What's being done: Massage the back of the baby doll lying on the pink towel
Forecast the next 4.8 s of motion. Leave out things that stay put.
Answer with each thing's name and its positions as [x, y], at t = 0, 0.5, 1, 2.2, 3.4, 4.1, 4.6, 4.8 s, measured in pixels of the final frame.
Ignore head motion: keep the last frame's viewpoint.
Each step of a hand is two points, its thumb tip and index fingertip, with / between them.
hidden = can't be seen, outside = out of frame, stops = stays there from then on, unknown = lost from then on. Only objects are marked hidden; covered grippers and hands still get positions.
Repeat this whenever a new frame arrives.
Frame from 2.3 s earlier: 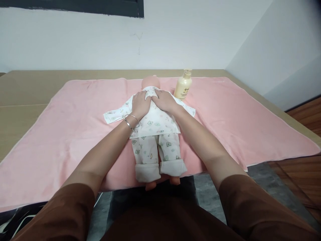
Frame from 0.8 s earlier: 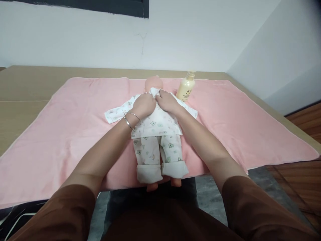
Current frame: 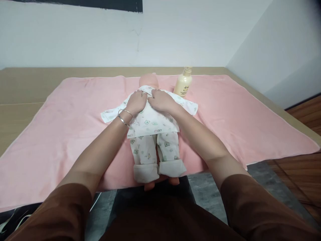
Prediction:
right hand: [150, 96]/[151, 96] [151, 94]/[153, 91] [150, 96]/[152, 91] [153, 98]/[151, 98] [152, 96]/[150, 89] [151, 97]/[148, 93] unknown

